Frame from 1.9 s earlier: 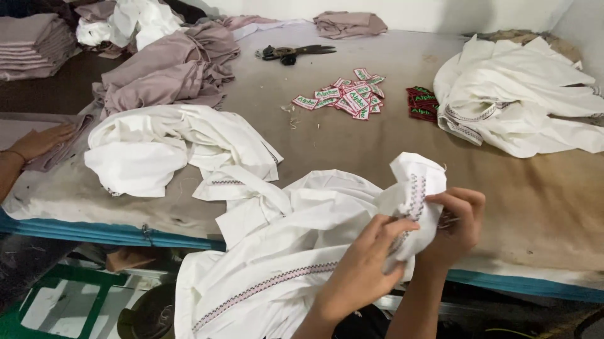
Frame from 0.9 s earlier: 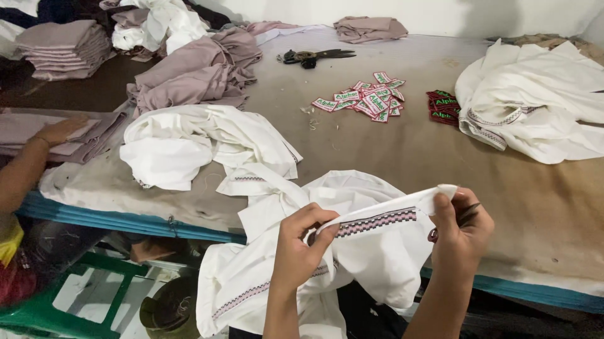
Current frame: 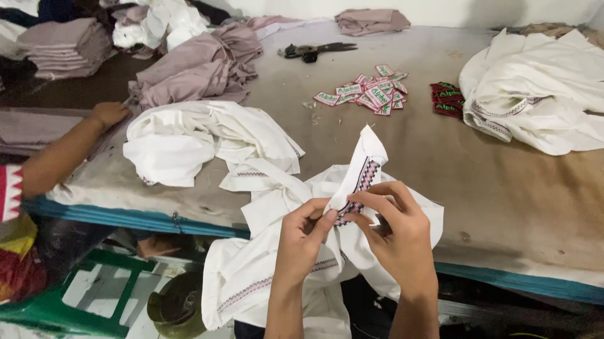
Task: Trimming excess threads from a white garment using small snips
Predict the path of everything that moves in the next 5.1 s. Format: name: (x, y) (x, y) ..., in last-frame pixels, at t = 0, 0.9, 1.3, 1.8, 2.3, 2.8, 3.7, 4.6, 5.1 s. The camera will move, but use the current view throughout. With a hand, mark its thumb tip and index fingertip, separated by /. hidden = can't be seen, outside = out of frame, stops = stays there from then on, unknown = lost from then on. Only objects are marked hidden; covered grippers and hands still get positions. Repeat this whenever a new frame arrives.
white garment with embroidered trim: (332, 249) (336, 243) (333, 246) (329, 244) (330, 247) (333, 246) (339, 251) (338, 255) (350, 251)
small dark thread snips: hidden (372, 234) (378, 243) (373, 232) (358, 224) (383, 217) (410, 230) (414, 219) (402, 216)
left hand: (334, 212)/(343, 208) (331, 212)/(337, 218) (326, 212)/(334, 212) (317, 209)/(324, 204) (317, 213)/(323, 206) (316, 217)/(325, 216) (322, 247)/(316, 210) (318, 234)/(332, 236) (324, 235)/(337, 247)
right hand: (350, 214)/(351, 201) (345, 207)/(344, 206) (353, 224)/(353, 225) (367, 236)/(363, 212) (353, 231)/(364, 222) (373, 221)/(379, 212) (378, 226)/(381, 234) (382, 207)/(376, 222) (371, 202)/(367, 219)

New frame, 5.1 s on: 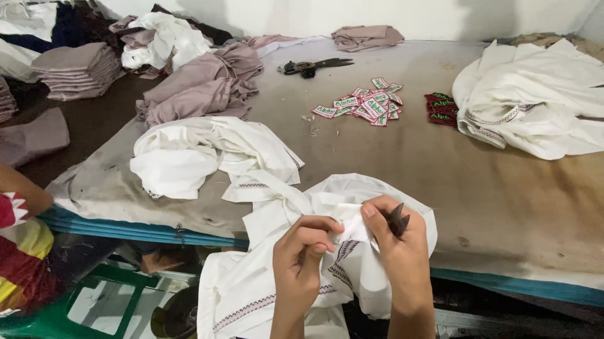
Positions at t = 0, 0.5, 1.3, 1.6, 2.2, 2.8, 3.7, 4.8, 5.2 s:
white garment with embroidered trim: (345, 254) (337, 252) (325, 255) (328, 264) (337, 262) (346, 258) (335, 252) (346, 253) (347, 254)
small dark thread snips: (395, 220) (399, 271) (371, 292) (388, 267) (409, 250) (399, 243) (371, 237) (382, 221) (382, 224)
left hand: (319, 238)/(333, 250) (307, 251)/(339, 238) (310, 235)/(328, 225) (298, 248)/(322, 238) (359, 254)/(341, 241) (341, 233)/(337, 226) (320, 225)/(324, 219) (332, 226)/(337, 231) (334, 231)/(338, 227)
right hand: (365, 207)/(363, 224) (368, 233)/(364, 236) (325, 267)/(335, 242) (364, 233)/(345, 231) (371, 230)/(370, 232) (366, 223)/(362, 225) (353, 221)/(352, 225) (357, 207)/(361, 223) (358, 210)/(361, 223)

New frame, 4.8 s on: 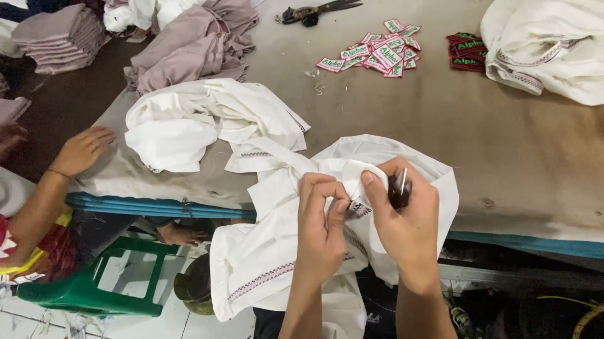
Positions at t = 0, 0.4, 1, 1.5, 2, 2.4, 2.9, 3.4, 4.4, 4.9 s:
white garment with embroidered trim: (357, 226) (358, 227) (354, 232) (355, 233) (349, 236) (346, 235) (347, 231) (349, 231) (348, 236) (338, 242)
small dark thread snips: (399, 188) (399, 191) (362, 204) (356, 205) (349, 203) (366, 197) (345, 196) (347, 188) (391, 197) (398, 203)
left hand: (340, 198)/(347, 203) (342, 203)/(348, 197) (331, 199)/(340, 200) (331, 201)/(339, 201) (329, 203)/(337, 203) (323, 200)/(329, 203) (325, 195)/(331, 199) (317, 195)/(324, 196) (341, 200)/(333, 211) (332, 203)/(339, 207)
right hand: (369, 173)/(374, 192) (370, 177)/(374, 191) (369, 213)/(377, 212) (371, 212)/(371, 215) (364, 208)/(365, 217) (371, 209)/(374, 211) (356, 206)/(362, 215) (355, 199)/(360, 198) (350, 194)/(361, 202) (354, 192)/(368, 198)

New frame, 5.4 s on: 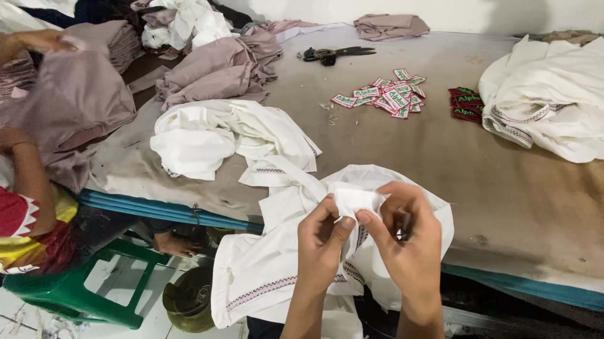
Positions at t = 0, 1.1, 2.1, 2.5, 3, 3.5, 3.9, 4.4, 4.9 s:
small dark thread snips: (400, 230) (389, 261) (392, 262) (385, 269) (389, 249) (359, 229) (358, 228) (358, 226) (364, 226)
left hand: (351, 214)/(348, 227) (347, 218)/(346, 228) (340, 217)/(343, 213) (346, 220)/(349, 225) (334, 217)/(337, 215) (335, 219)/(339, 216) (337, 221)/(341, 216) (336, 220)/(342, 215) (334, 217)/(337, 225)
right hand: (363, 212)/(380, 199) (358, 220)/(362, 220) (358, 224)/(362, 220) (359, 220)/(360, 221) (356, 240)/(380, 234) (360, 236)/(362, 232) (360, 234)/(360, 232) (361, 232)/(358, 233) (353, 237)/(361, 226)

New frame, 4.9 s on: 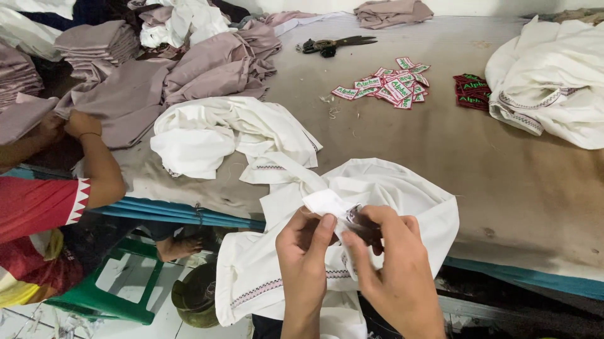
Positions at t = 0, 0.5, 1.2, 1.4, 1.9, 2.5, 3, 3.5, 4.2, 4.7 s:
small dark thread snips: (362, 224) (381, 270) (411, 243) (397, 234) (393, 233) (392, 231) (382, 230) (377, 227) (337, 218) (337, 216)
left hand: (330, 216)/(334, 224) (338, 221)/(343, 218) (319, 212)/(321, 220) (319, 211)/(319, 218) (332, 211)/(340, 209) (331, 223)/(331, 206) (317, 215)/(325, 216) (316, 208)/(327, 215) (315, 202)/(323, 209) (322, 205)/(328, 212)
right hand: (351, 236)/(359, 224) (349, 226)/(350, 225) (386, 217)/(383, 209) (358, 218)/(358, 213) (347, 222)/(359, 222) (346, 222)/(358, 223) (348, 219)/(350, 227) (348, 216)/(357, 216) (342, 227)/(346, 229) (337, 225)/(343, 229)

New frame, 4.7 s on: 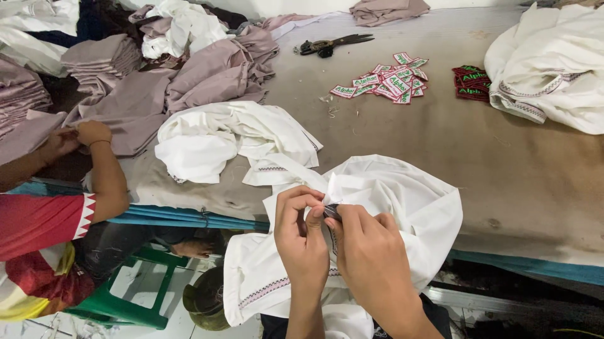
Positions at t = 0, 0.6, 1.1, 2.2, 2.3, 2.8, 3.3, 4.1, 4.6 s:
small dark thread snips: (332, 212) (330, 207) (341, 205) (381, 205) (382, 204) (386, 202) (386, 213) (384, 211) (348, 221)
left hand: (316, 202)/(323, 209) (313, 198)/(320, 204) (306, 197)/(315, 203) (324, 210)/(318, 203) (310, 209)/(309, 213) (180, 217)/(127, 226) (326, 205)/(325, 198) (320, 207)/(327, 211) (314, 190)/(322, 197)
right hand: (332, 221)/(340, 225) (334, 215)/(341, 222) (335, 213)/(346, 210) (347, 208)/(356, 210) (347, 207)/(358, 211) (351, 204)/(360, 205) (350, 216)/(357, 219) (348, 212)/(359, 218) (350, 233)/(343, 208)

